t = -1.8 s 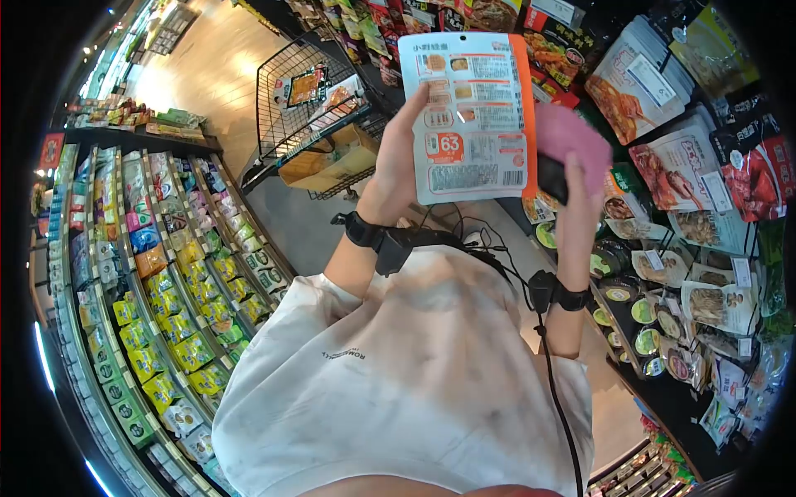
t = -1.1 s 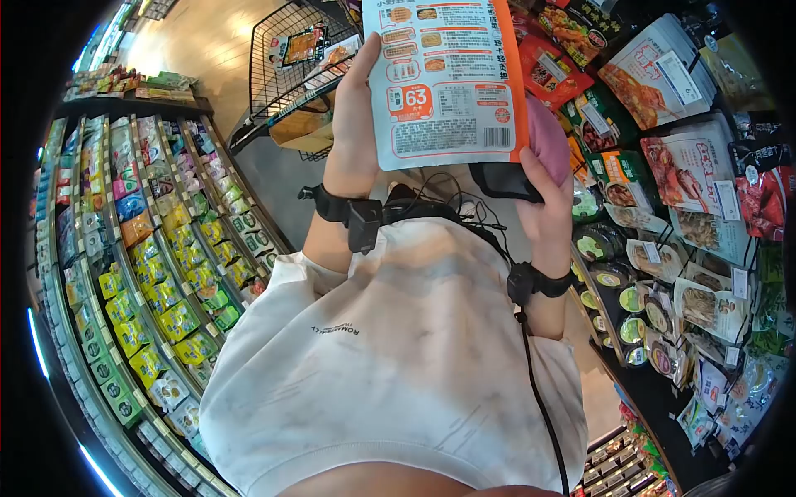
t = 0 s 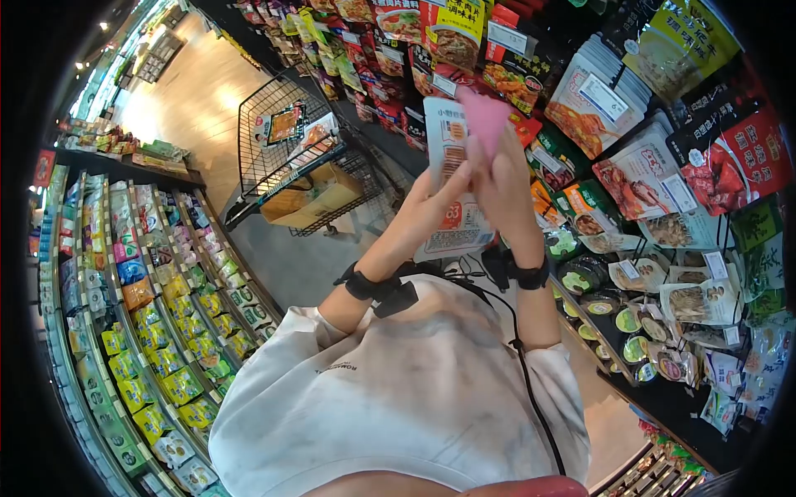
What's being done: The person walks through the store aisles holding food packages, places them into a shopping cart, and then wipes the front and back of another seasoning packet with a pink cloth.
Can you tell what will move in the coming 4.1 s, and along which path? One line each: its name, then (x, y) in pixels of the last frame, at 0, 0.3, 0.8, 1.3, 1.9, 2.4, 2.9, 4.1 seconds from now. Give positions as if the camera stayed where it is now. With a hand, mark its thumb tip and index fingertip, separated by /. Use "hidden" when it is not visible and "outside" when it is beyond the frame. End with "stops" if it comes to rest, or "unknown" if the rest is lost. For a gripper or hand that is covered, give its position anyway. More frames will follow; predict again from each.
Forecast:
pink cloth with black backing: (486, 121) (494, 172) (487, 210) (490, 213) (483, 229) (480, 231) (474, 236) (486, 229)
white and orange seasoning packet: (453, 176) (417, 138) (413, 150) (413, 157) (407, 159) (406, 164) (407, 167) (416, 163)
left hand: (455, 154)/(472, 151) (388, 121)/(404, 116) (377, 135)/(385, 128) (377, 144)/(390, 134) (347, 147)/(373, 136) (337, 150)/(376, 135) (345, 147)/(379, 135) (355, 145)/(388, 133)
right hand: (473, 144)/(477, 128) (477, 185)/(469, 177) (496, 195)/(468, 161) (491, 209)/(476, 172) (486, 213)/(465, 182) (480, 217)/(463, 185) (483, 212)/(460, 182) (491, 209)/(469, 182)

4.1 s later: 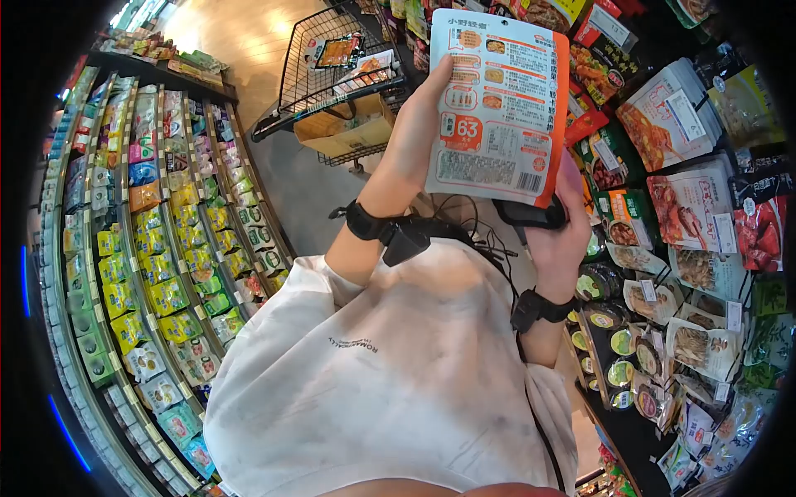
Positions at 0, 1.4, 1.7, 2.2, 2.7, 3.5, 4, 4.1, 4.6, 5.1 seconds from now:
pink cloth with black backing: (555, 196) (499, 111) (360, 82) (301, 50) (353, 51) (365, 81) (623, 129) (653, 150) (653, 144) (565, 116)
white and orange seasoning packet: (498, 107) (480, 97) (433, 101) (425, 133) (434, 116) (342, 76) stops
white and orange seasoning packet: (664, 121) (664, 121) (664, 121) (664, 121) (664, 121) (664, 121) (664, 121) (664, 121) (666, 122) (586, 93)
left hand: (449, 61)/(484, 64) (375, 62)/(351, 41) (328, 41)/(350, 22) (281, 42)/(317, 21) (281, 61)/(302, 60) (333, 65)/(353, 67) (396, 48)/(415, 55) (428, 48)/(446, 57) (529, 90)/(536, 99) (562, 90)/(572, 81)
right hand: (567, 177)/(548, 143) (459, 118)/(471, 104) (340, 109)/(345, 107) (280, 74)/(307, 38) (341, 52)/(354, 56) (368, 66)/(377, 69) (618, 125)/(629, 135) (648, 146)/(663, 159) (652, 144)/(651, 147) (561, 110)/(561, 104)

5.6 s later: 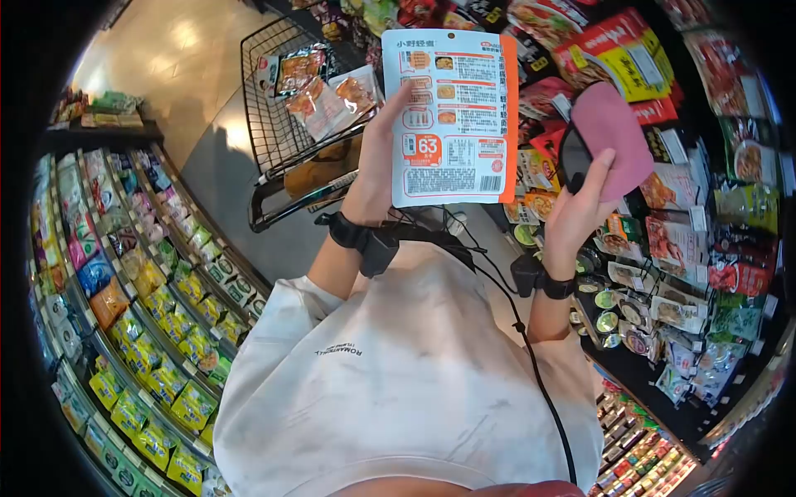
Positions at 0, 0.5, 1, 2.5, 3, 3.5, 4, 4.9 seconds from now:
pink cloth with black backing: (607, 139) (418, 115) (468, 74) (378, 120) (463, 127) (455, 149) (568, 178) (663, 211)
white and orange seasoning packet: (450, 118) (442, 83) (446, 167) (422, 91) (459, 135) (380, 77) (341, 101) (341, 101)
left hand: (404, 88)/(435, 85) (353, 57)/(431, 55) (447, 96)/(471, 112) (317, 65)/(362, 51) (341, 86)/(396, 90) (316, 90)/(325, 80) (487, 155)/(500, 159) (603, 190)/(598, 189)
right hand: (608, 151)/(605, 136) (411, 146)/(429, 92) (453, 107)/(466, 55) (375, 158)/(385, 111) (428, 135)/(434, 127) (448, 139)/(460, 128) (571, 179)/(571, 173) (661, 213)/(662, 210)

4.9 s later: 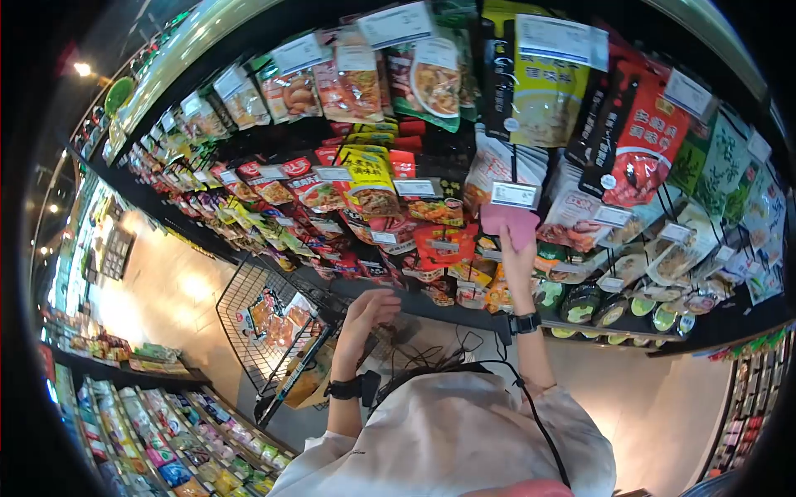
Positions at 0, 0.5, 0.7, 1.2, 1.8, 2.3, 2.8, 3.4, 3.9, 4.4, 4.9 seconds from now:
pink cloth with black backing: (509, 222) (517, 266) (463, 300) (278, 309) (253, 340) (309, 327) (248, 318) (281, 338) (283, 334) (271, 361) (314, 343)
white and orange seasoning packet: (504, 186) (487, 243) (421, 294) (317, 323) (290, 301) (316, 306) (314, 334) (292, 307) (305, 301) (281, 297) (276, 321)
left hand: (378, 296)/(390, 293) (418, 300)/(415, 279) (415, 313)/(418, 284) (300, 336)/(293, 298) (242, 312)/(257, 301) (255, 320)/(242, 303) (242, 327)/(277, 314) (222, 323)/(237, 314) (239, 339)/(245, 325) (230, 323)/(235, 313) (243, 320)/(252, 317)
right hand: (505, 227)/(511, 221) (521, 265)/(518, 255) (464, 298)/(460, 286) (285, 336)/(274, 303) (258, 366)/(252, 339) (298, 339)/(301, 326) (253, 340)/(249, 313) (273, 340)/(283, 332) (270, 336)/(282, 323) (270, 370)/(277, 365) (312, 349)/(324, 346)

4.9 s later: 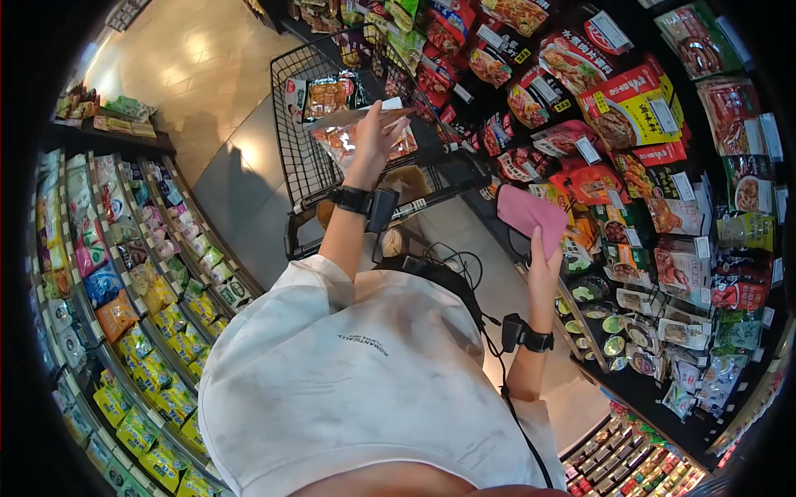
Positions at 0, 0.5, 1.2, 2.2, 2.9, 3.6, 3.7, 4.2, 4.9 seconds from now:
pink cloth with black backing: (531, 217) (650, 254) (670, 234) (642, 236) (563, 165) (582, 197) (529, 194) (524, 156) (548, 202)
white and orange seasoning packet: (675, 214) (675, 214) (684, 211) (645, 217) (546, 158) (543, 135) (503, 120) (546, 190) (494, 159)
left hand: (381, 103)/(394, 107) (519, 140)/(517, 132) (602, 212)/(599, 205) (637, 240)/(642, 201) (532, 136)/(546, 127) (515, 132)/(476, 90) (505, 134)/(499, 118) (512, 146)/(531, 153) (486, 135)/(498, 129)
right hand: (541, 229)/(534, 225) (655, 263)/(651, 253) (673, 240)/(671, 236) (627, 256)/(650, 231) (549, 193)/(563, 162) (551, 193)/(553, 186) (511, 205)/(523, 178) (522, 181)/(527, 136) (540, 188)/(528, 187)

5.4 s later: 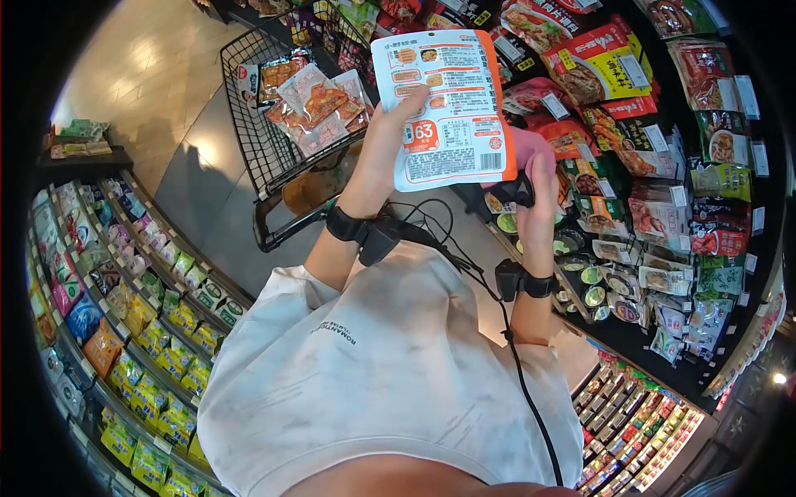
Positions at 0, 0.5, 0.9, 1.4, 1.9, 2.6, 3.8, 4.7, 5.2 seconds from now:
pink cloth with black backing: (527, 159) (556, 164) (572, 184) (652, 210) (647, 179) (655, 209) (620, 189) (597, 157) (570, 119)
white and orange seasoning packet: (444, 109) (455, 108) (313, 86) (328, 99) stops
white and orange seasoning packet: (649, 162) (649, 162) (649, 162) (649, 162) (653, 156) (660, 183) (608, 183) (562, 95) (531, 126)
left hand: (426, 91)/(439, 86) (439, 108)/(444, 99) (349, 69)/(353, 68) (543, 131)/(539, 120) (591, 173)/(588, 163) (615, 195)/(610, 184) (596, 187)/(598, 169) (534, 82)/(497, 51) (516, 81)/(546, 88)
right hand: (541, 159)/(526, 148) (546, 162)/(555, 151) (572, 182)/(574, 172) (653, 212)/(649, 205) (646, 181)/(651, 177) (656, 211)/(653, 206) (604, 214)/(624, 183) (571, 151)/(571, 141) (537, 135)/(579, 101)

